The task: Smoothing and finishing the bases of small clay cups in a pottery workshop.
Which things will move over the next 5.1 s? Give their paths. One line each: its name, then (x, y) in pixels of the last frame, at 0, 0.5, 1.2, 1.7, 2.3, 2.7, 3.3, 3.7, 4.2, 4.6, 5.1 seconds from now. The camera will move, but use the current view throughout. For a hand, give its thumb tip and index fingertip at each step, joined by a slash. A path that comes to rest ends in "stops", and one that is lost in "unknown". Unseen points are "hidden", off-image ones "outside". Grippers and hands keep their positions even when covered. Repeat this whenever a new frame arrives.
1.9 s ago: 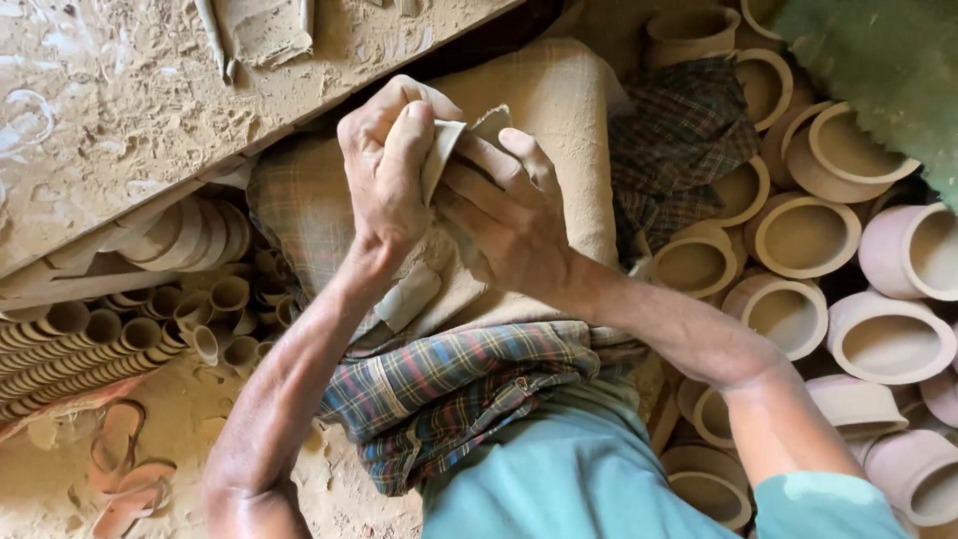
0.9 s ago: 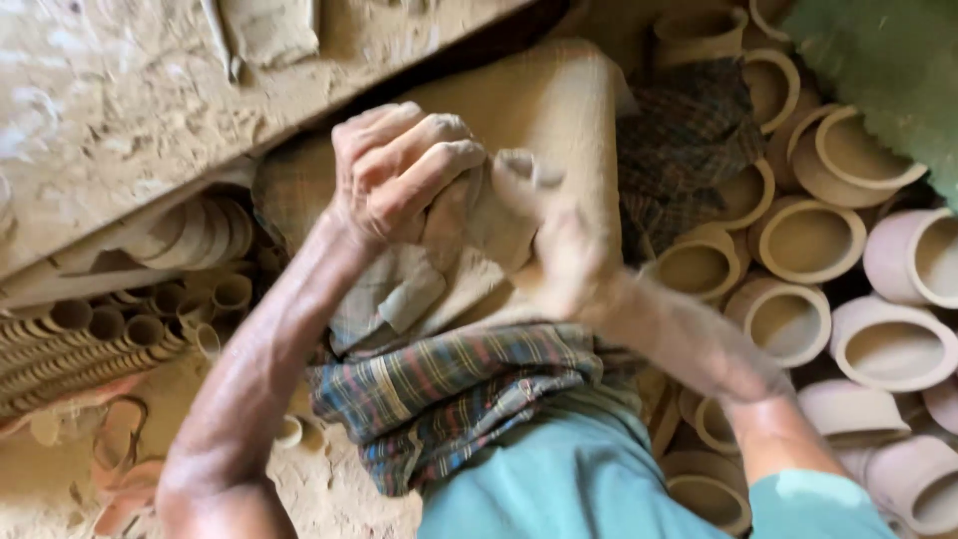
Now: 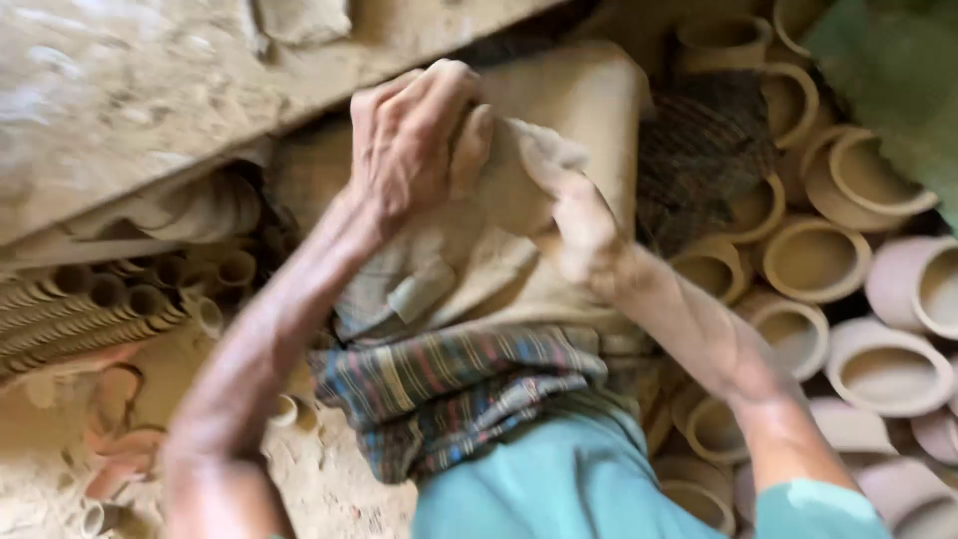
small clay cup: (413, 196) (358, 226) hidden hidden hidden hidden hidden hidden hidden hidden hidden
small clay cup: hidden hidden hidden hidden hidden hidden outside outside (370, 216) (439, 263) (436, 253)
dusty piece of sandpaper: (527, 168) (553, 189) (574, 166) (578, 166) (579, 179) (579, 197) (610, 189) (604, 195) (582, 199) (562, 216) (552, 209)
left hand: (484, 109)/(462, 107) (327, 173)/(361, 185) outside outside (146, 144)/(125, 138) outside outside outside (315, 199)/(368, 181) (395, 279)/(426, 224) (375, 250)/(445, 234)
right hand: (536, 145)/(492, 137) (565, 184)/(527, 161) (586, 153)/(554, 136) (588, 154)/(559, 142) (591, 164)/(555, 152) (593, 185)/(551, 177) (625, 182)/(585, 175) (621, 179)/(579, 172) (604, 190)/(564, 171) (581, 214)/(546, 181) (568, 209)/(540, 172)

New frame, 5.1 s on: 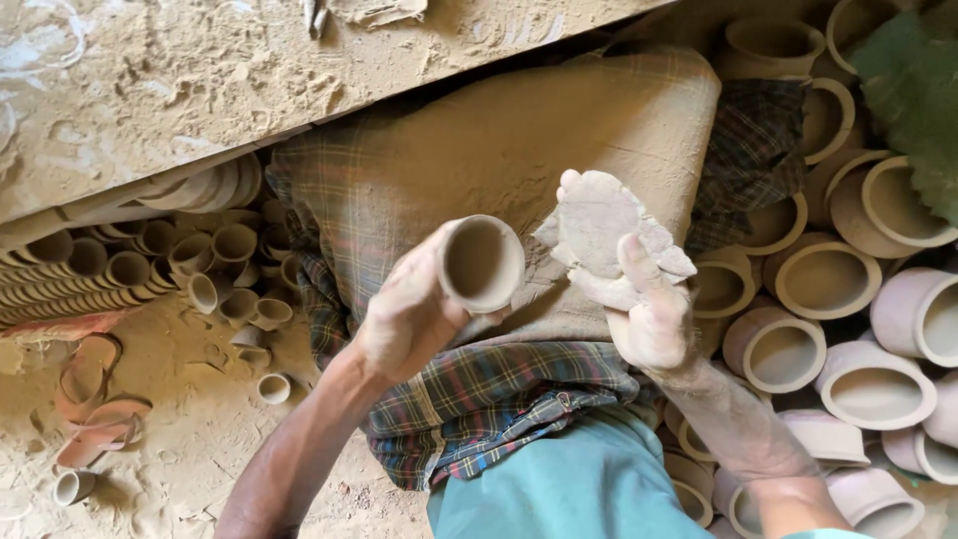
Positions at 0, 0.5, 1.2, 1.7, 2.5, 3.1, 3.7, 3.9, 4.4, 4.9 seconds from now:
small clay cup: (481, 264) (576, 232) (581, 223) (584, 231) (607, 225) (591, 219) hidden hidden hidden hidden
dusty piece of sandpaper: (609, 229) (611, 210) (618, 220) (624, 220) (648, 218) (627, 231) (636, 196) (627, 189) (633, 189) (613, 229)
left hand: (417, 255)/(488, 240) (575, 278)/(578, 200) (587, 265)/(573, 179) (582, 276)/(576, 189) (601, 267)/(599, 186) (593, 191)/(577, 196) (607, 245)/(584, 182) (609, 204)/(587, 152) (592, 182)/(592, 133) (599, 158)/(597, 167)
right hand: (633, 236)/(597, 182) (645, 208)/(566, 164) (644, 171)/(562, 146) (640, 191)/(583, 175) (607, 156)/(610, 175) (669, 167)/(602, 182) (552, 179)/(551, 143) (575, 160)/(553, 150) (602, 150)/(559, 143) (637, 154)/(609, 153)

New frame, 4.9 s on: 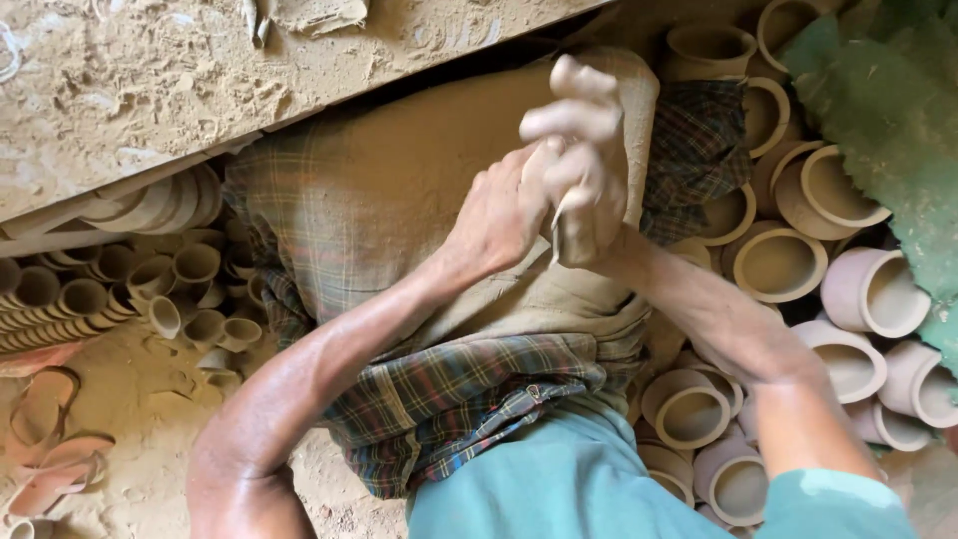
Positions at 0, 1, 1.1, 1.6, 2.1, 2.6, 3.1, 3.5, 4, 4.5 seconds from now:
small clay cup: hidden (590, 175) (581, 177) (588, 185) (587, 197) (610, 185) (591, 149) (608, 165) (617, 196) (605, 196)
dusty piece of sandpaper: (567, 217) (621, 177) (616, 180) (621, 190) (619, 190) (649, 184) (638, 174) (643, 169) (640, 186) (633, 191)
left hand: (551, 154)/(553, 166) (603, 206)/(592, 137) (594, 201)/(568, 134) (591, 205)/(578, 146) (552, 224)/(598, 166) (621, 205)/(590, 130) (600, 180)/(586, 110) (621, 199)/(599, 119) (606, 235)/(598, 147) (604, 206)/(601, 181)
right hand: (581, 144)/(559, 147) (654, 110)/(611, 80) (629, 154)/(606, 87) (655, 172)/(616, 125) (644, 171)/(602, 107) (677, 152)/(639, 76) (661, 140)/(605, 90) (665, 147)/(617, 91) (664, 180)/(632, 116) (667, 203)/(638, 138)

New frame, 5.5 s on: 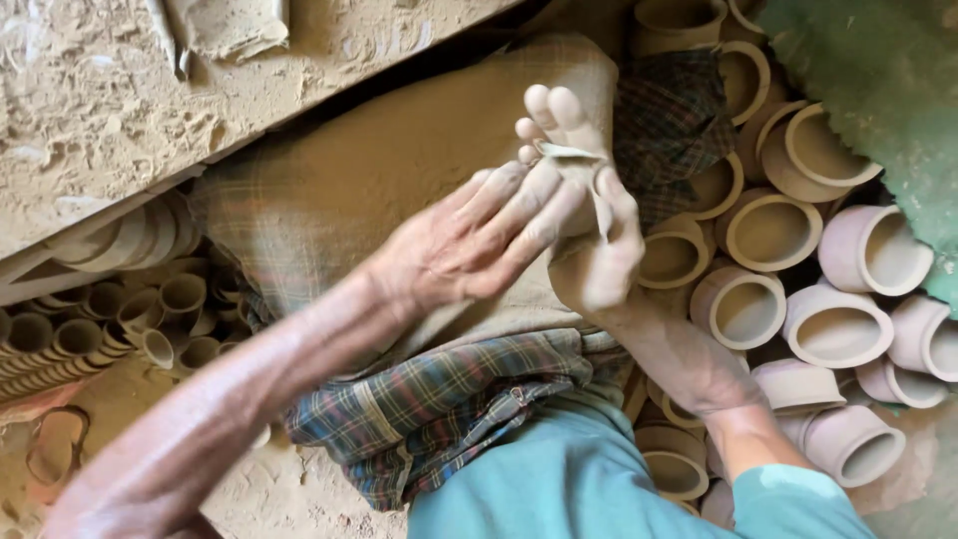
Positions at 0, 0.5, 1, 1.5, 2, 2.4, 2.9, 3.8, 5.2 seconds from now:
small clay cup: (569, 195) (581, 209) (576, 188) (593, 204) (608, 211) (597, 201) (606, 209) (520, 155) (534, 147)
dusty piece of sandpaper: (590, 178) (602, 201) (596, 170) (615, 188) (630, 202) (628, 186) (631, 196) (609, 127) (580, 128)
left hand: (504, 222)/(550, 160) (581, 248)/(579, 154) (529, 251)/(602, 214) (540, 218)/(591, 172) (598, 236)/(585, 153) (557, 226)/(613, 186) (596, 253)/(592, 167) (497, 194)/(503, 142) (539, 199)/(551, 172)
right hand: (617, 172)/(569, 104) (634, 216)/(601, 137) (624, 163)/(575, 108) (651, 184)/(606, 121) (656, 198)/(630, 123) (663, 165)/(603, 108) (659, 206)/(623, 132) (639, 128)/(612, 68) (601, 170)/(568, 132)

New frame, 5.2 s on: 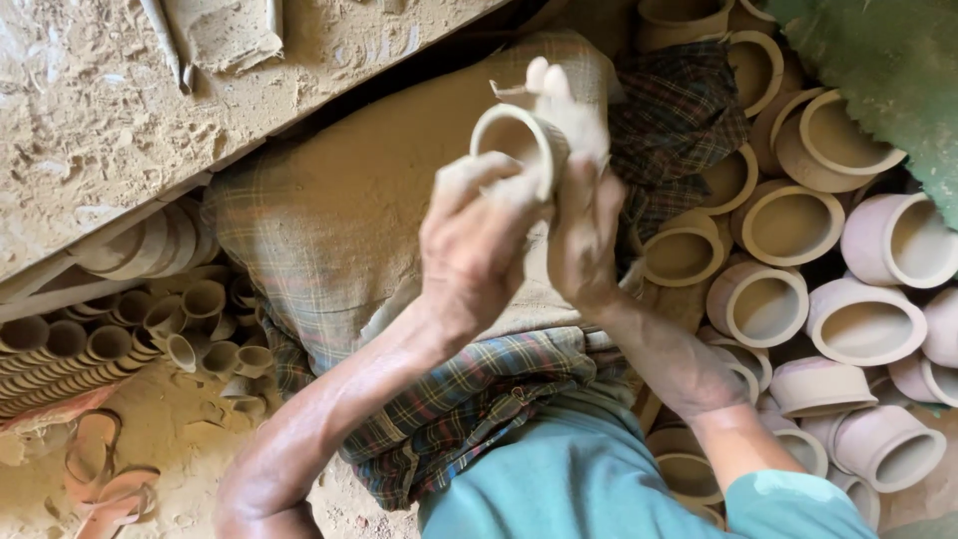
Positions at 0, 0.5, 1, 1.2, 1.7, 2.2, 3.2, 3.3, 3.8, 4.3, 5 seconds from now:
small clay cup: (518, 153) (494, 103) (520, 162) (495, 144) (446, 114) (488, 143) (439, 93) (476, 138) (451, 151) (432, 114) (426, 111)
dusty piece of sandpaper: (569, 132) (549, 133) (543, 115) (561, 121) (482, 115) (516, 100) (497, 108) (500, 82) (512, 100) (465, 91) (478, 100)
left hand: (528, 204)/(535, 177) (527, 198)/(541, 136) (514, 204)/(527, 199) (470, 159)/(498, 148) (470, 173)/(482, 155) (484, 183)/(497, 168) (447, 160)/(472, 135) (475, 175)/(490, 145) (410, 158)/(450, 127) (424, 134)/(446, 136) (405, 117)/(440, 109)
right hand: (591, 171)/(560, 136) (585, 143)/(538, 126) (575, 132)/(554, 87) (608, 125)/(562, 71) (543, 134)/(512, 51) (564, 107)/(514, 101) (533, 123)/(486, 105) (544, 101)/(499, 61) (575, 90)/(516, 53) (479, 161)/(468, 87) (476, 181)/(457, 127)

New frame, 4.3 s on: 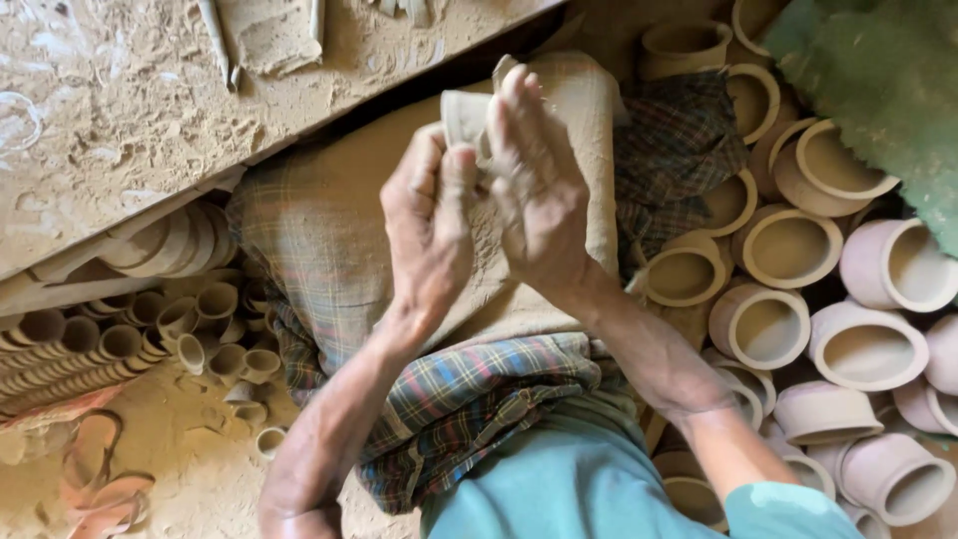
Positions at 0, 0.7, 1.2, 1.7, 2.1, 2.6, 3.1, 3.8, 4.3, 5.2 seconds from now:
small clay cup: (469, 124) (463, 122) (498, 150) (474, 168) (480, 159) (475, 135) (501, 177) (483, 150) (469, 136) (491, 169)
dusty piece of sandpaper: (500, 105) (508, 115) (507, 87) (506, 121) (546, 130) (516, 120) (507, 116) (506, 117) (485, 103) (483, 126)
left hand: (461, 141)/(478, 146) (445, 125)/(475, 121) (480, 170)/(493, 176) (452, 194)/(473, 172) (452, 183)/(474, 174) (486, 186)/(500, 158) (509, 222)/(519, 212) (481, 184)/(485, 158) (476, 163)/(475, 156) (483, 213)/(507, 178)
right hand: (508, 169)/(503, 102) (500, 190)/(488, 138) (522, 124)/(517, 53) (550, 132)/(499, 84) (572, 158)/(559, 76) (563, 147)/(507, 110) (557, 122)/(507, 84) (530, 158)/(516, 83) (513, 162)/(495, 90) (543, 114)/(491, 93)

